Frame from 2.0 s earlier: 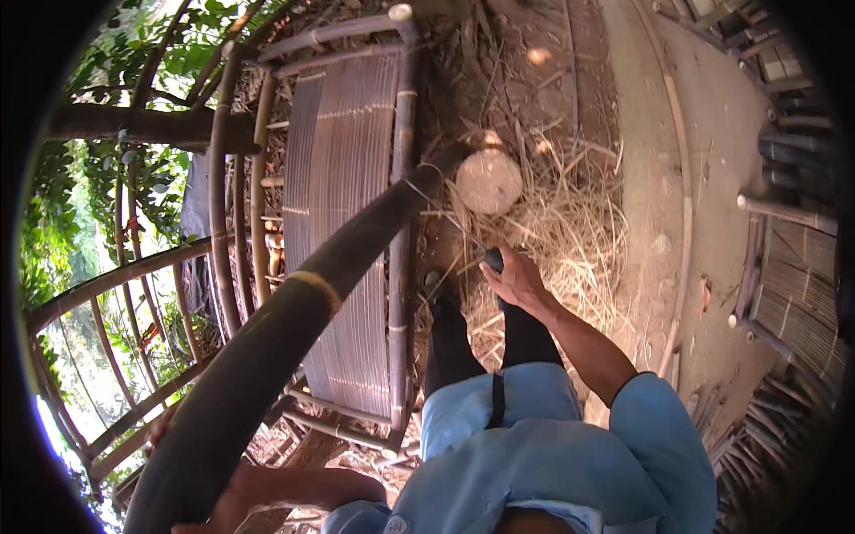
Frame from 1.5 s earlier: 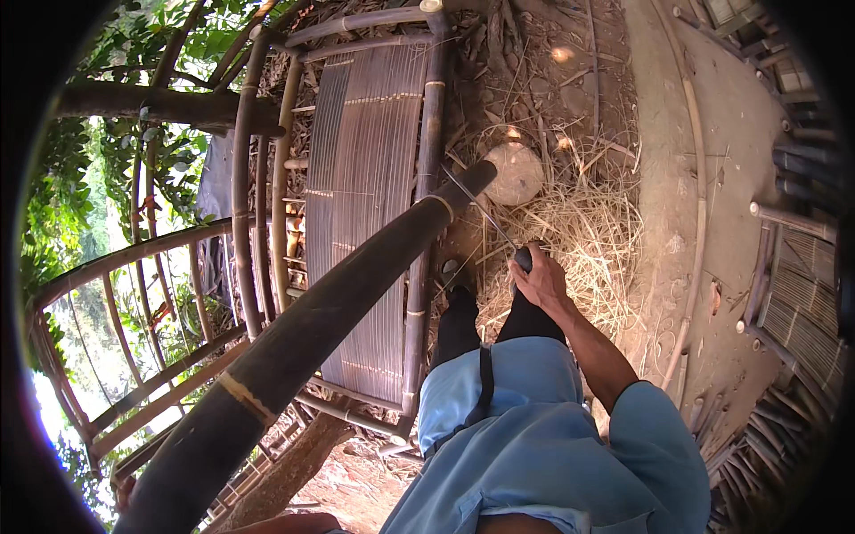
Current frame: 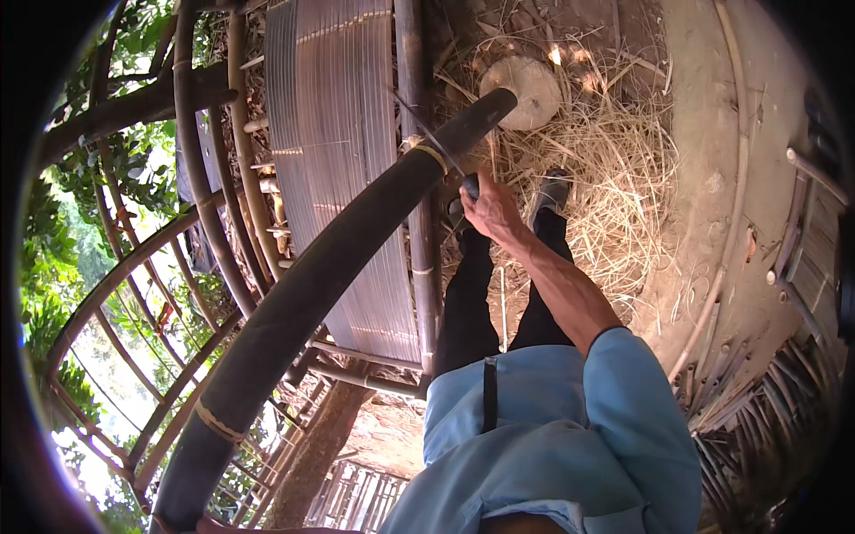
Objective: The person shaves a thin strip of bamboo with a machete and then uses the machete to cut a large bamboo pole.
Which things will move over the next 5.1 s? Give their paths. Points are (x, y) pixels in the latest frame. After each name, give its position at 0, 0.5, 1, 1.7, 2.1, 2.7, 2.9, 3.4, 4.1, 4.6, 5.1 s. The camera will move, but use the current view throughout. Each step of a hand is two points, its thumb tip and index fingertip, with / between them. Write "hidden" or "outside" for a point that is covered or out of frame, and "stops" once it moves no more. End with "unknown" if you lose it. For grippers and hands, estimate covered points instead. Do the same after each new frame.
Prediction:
dark split bamboo pole: (334, 260) (327, 252) (323, 252) (328, 252) (327, 260) (330, 262) (331, 263) (333, 267) (362, 293) (365, 299) (199, 355)
machete with black handle: (434, 139) (443, 137) (437, 141) (456, 146) (420, 174) (447, 151) (448, 150) (452, 161) (428, 187) (447, 169) (605, 169)
left hand: (166, 530)/(152, 493) (163, 524)/(151, 492) (157, 520)/(147, 490) (158, 519)/(149, 494) (165, 522)/(155, 497) (167, 518)/(155, 492) (168, 520)/(156, 493) (179, 530)/(165, 503) outside/(192, 517) outside/(202, 513) unknown
right hand: (461, 194)/(471, 181) (464, 194)/(475, 183) (457, 199)/(468, 188) (460, 204)/(473, 192) (464, 209)/(473, 197) (467, 203)/(475, 187) (467, 205)/(475, 191) (476, 206)/(481, 188) (483, 215)/(487, 196) (508, 204)/(511, 184) (616, 216)/(624, 201)

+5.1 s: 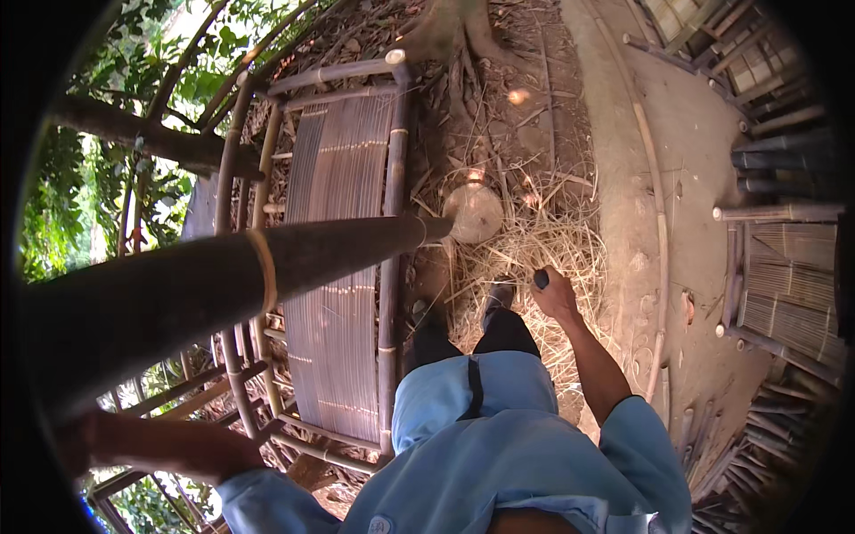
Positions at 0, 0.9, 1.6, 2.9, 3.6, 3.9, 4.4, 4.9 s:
dark split bamboo pole: (274, 264) (121, 253) (206, 448) (379, 470) (363, 491) (362, 488) (361, 488) (357, 494)
machete with black handle: (524, 254) (487, 256) (286, 356) outside (348, 518) (344, 511) (325, 520) (321, 518)
left hand: (85, 391)/(72, 331) (51, 321)/(51, 242) (169, 492)/(162, 467) (348, 518)/(328, 492) (328, 521)/(339, 518) (329, 517)/(339, 503) (326, 512)/(334, 500) (333, 516)/(341, 505)
right hand: (533, 285)/(541, 275) (496, 310)/(506, 309) (359, 430)/(368, 404) outside outside outside outside outside

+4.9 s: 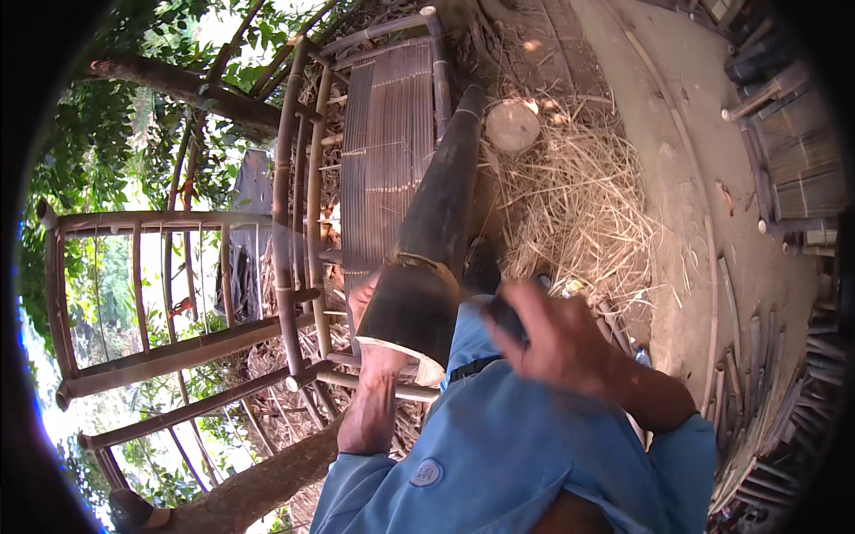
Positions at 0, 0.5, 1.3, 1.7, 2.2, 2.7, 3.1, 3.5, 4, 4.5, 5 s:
dark split bamboo pole: (438, 211) (446, 207) (445, 226) (451, 229) (450, 225) (462, 214) (466, 211) (462, 215) (405, 175) (446, 176) (448, 192)
machete with black handle: (381, 264) (367, 311) (386, 287) (378, 318) (391, 244) (414, 215) (402, 219) (378, 299) (448, 167) (417, 180) (441, 184)
left hand: (398, 276)/(411, 258) (415, 286)/(426, 269) (442, 297)/(441, 284) (445, 296)/(452, 288) (443, 283)/(447, 269) (453, 267)/(463, 270) (450, 268)/(462, 271) (434, 273)/(447, 270) (334, 250)/(339, 225) (360, 265)/(380, 223) (379, 278)/(390, 244)
right hand: (497, 329)/(508, 290) (500, 334)/(510, 299) (504, 317)/(512, 288) (508, 328)/(511, 298) (508, 310)/(516, 272) (523, 279)/(533, 240) (538, 287)/(546, 245) (522, 291)/(530, 255) (509, 249)/(528, 223) (500, 305)/(522, 262) (505, 304)/(524, 266)

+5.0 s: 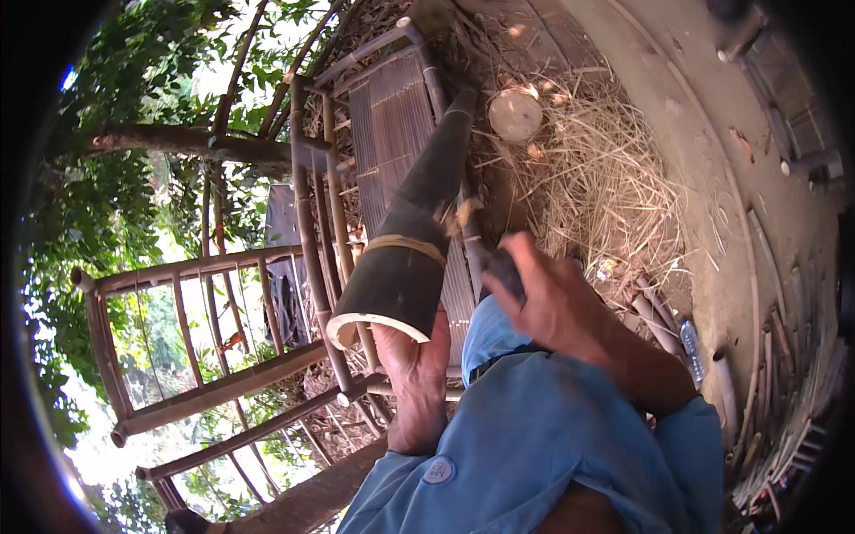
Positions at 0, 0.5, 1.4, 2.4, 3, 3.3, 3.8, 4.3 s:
dark split bamboo pole: (418, 211) (425, 218) (444, 220) (458, 189) (446, 187) (407, 211) (405, 247) (389, 212)
machete with black handle: (407, 207) (393, 273) (410, 261) (457, 193) (395, 213) (483, 176) (462, 157) (438, 185)
left hand: (368, 299)/(376, 268) (384, 310)/(395, 276) (408, 318)/(416, 288) (406, 299)/(411, 259) (379, 285)/(391, 249) (326, 324)/(345, 290) (322, 375)/(357, 345) (349, 385)/(329, 336)
right hand: (490, 307)/(501, 268) (508, 313)/(512, 276) (529, 286)/(526, 252) (524, 303)/(541, 266) (494, 306)/(514, 261) (496, 228)/(509, 225) (451, 157)/(449, 174) (432, 166)/(422, 182)

